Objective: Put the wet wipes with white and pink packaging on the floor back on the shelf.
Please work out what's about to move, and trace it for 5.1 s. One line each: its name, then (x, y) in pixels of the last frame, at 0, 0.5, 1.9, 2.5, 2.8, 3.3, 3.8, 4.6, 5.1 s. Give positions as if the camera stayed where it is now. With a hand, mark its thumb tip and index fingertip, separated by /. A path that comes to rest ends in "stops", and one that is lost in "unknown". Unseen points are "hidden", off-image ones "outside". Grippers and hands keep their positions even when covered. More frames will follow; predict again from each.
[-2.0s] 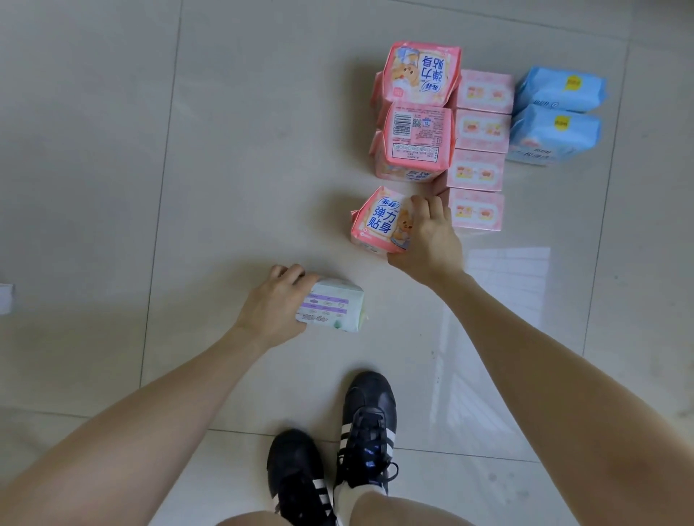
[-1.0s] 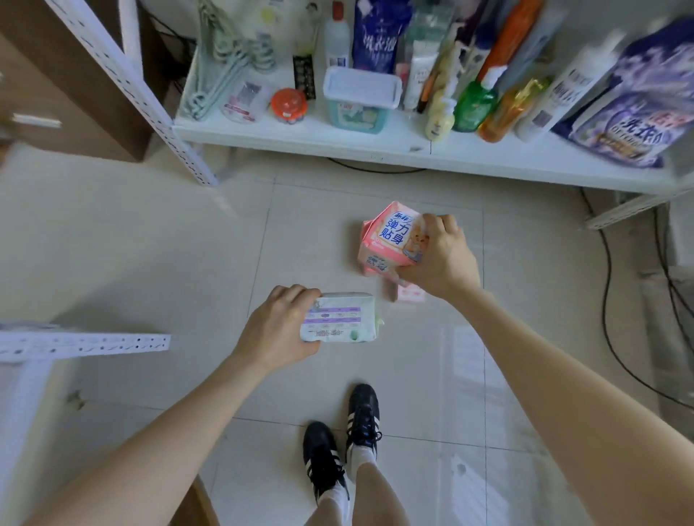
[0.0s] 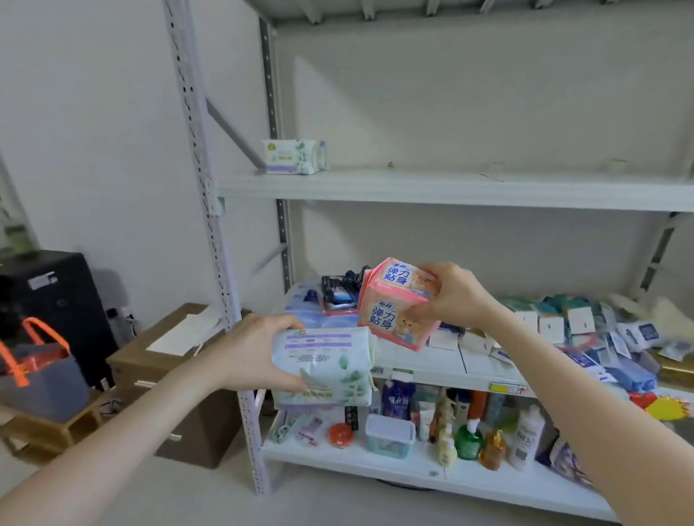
white and green leaf-print wipes pack: (322, 367) (290, 250) (278, 157) stops
pink bear-print wipes pack: (400, 303) (383, 213) (344, 142) (344, 141) (348, 135) (350, 138) (348, 155) stops
left hand: (306, 390)/(309, 337) (273, 263)/(275, 226) (269, 157)/(271, 143) (323, 133)/(332, 103) (337, 130)/(346, 113) (340, 132)/(344, 120) (338, 145)/(341, 137) (340, 139)/(340, 126) (337, 134)/(337, 116)
right hand: (404, 314)/(413, 283) (384, 219)/(395, 184) (345, 144)/(353, 126) (346, 144)/(353, 120) (354, 137)/(356, 115) (355, 137)/(355, 121) (353, 150)/(353, 142) (348, 143)/(354, 127) (356, 136)/(363, 112)

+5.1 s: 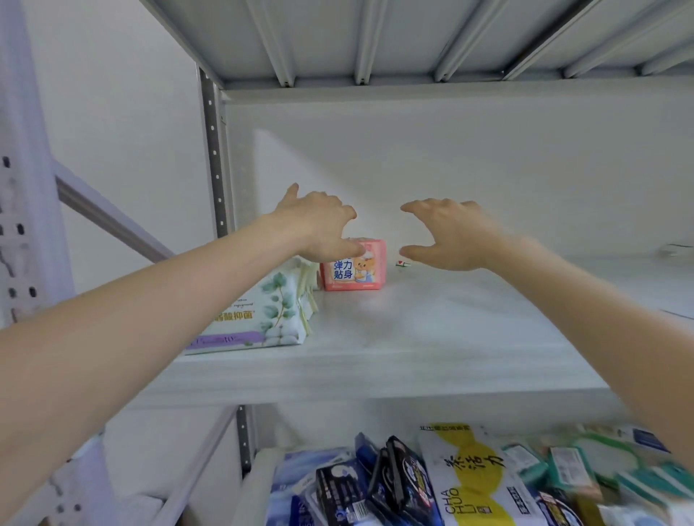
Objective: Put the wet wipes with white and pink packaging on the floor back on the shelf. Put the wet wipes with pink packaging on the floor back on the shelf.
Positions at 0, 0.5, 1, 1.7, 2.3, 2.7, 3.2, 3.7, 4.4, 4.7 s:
left hand: (365, 246)/(353, 210) (451, 374)/(428, 288) outside unknown
right hand: (400, 246)/(403, 203) (528, 369)/(528, 294) outside unknown

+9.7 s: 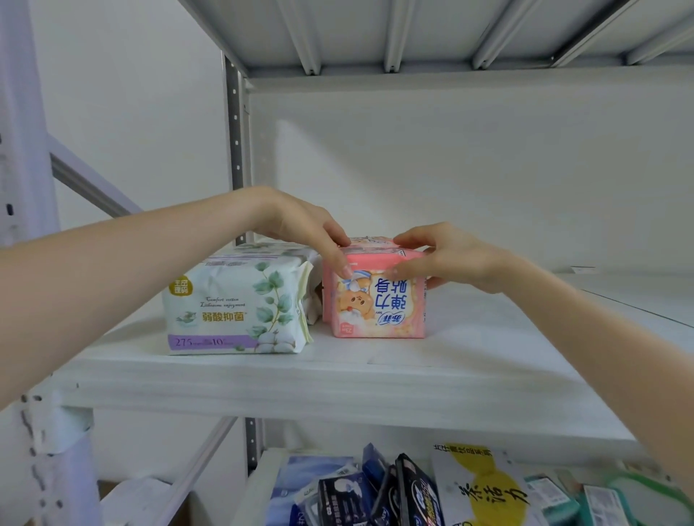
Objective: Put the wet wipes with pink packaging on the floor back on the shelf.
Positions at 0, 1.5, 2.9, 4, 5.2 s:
left hand: (350, 278)/(353, 254) (387, 347)/(362, 275) unknown
right hand: (387, 274)/(390, 249) (432, 348)/(448, 300) unknown

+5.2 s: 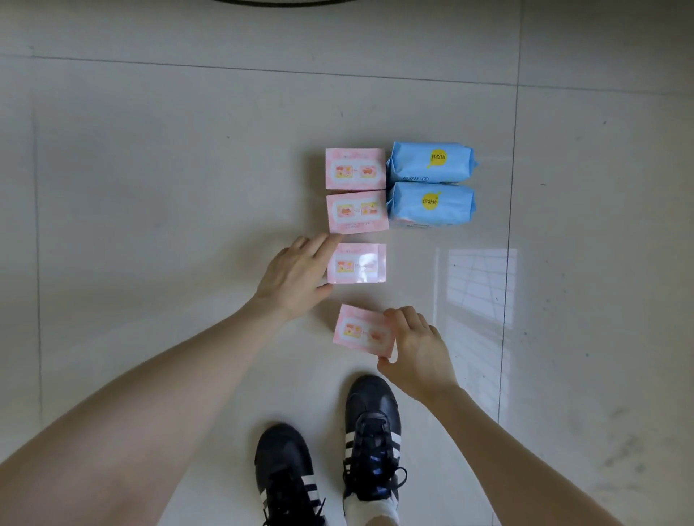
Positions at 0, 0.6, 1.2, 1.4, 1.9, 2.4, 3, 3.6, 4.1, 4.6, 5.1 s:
small pale pink box: (357, 264) (327, 276) hidden hidden hidden hidden hidden hidden hidden hidden hidden
small pale pink box: (364, 331) (388, 365) hidden hidden hidden hidden hidden hidden hidden hidden hidden
left hand: (325, 286)/(332, 239) (295, 318)/(281, 270) unknown
right hand: (388, 365)/(387, 326) (418, 408)/(418, 353) unknown

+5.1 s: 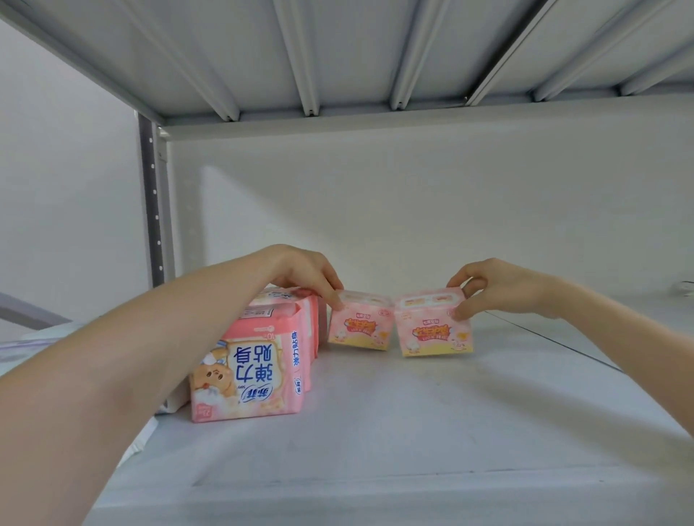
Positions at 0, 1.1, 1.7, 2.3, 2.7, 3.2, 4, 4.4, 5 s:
small pale pink box: (361, 321) (334, 331) hidden hidden hidden hidden hidden hidden hidden
small pale pink box: (434, 323) (381, 349) (355, 339) (358, 337) (358, 336) (362, 341) (362, 341) (362, 341) hidden
left hand: (339, 312)/(341, 300) (353, 298)/(352, 300) (359, 328)/(347, 325) (344, 326)/(343, 315) (355, 317)/(339, 299) (346, 325)/(330, 273) unknown
right hand: (452, 318)/(447, 295) (408, 338)/(395, 317) (377, 328)/(379, 304) (374, 322)/(375, 304) (374, 319)/(384, 295) (422, 328)/(431, 282) unknown

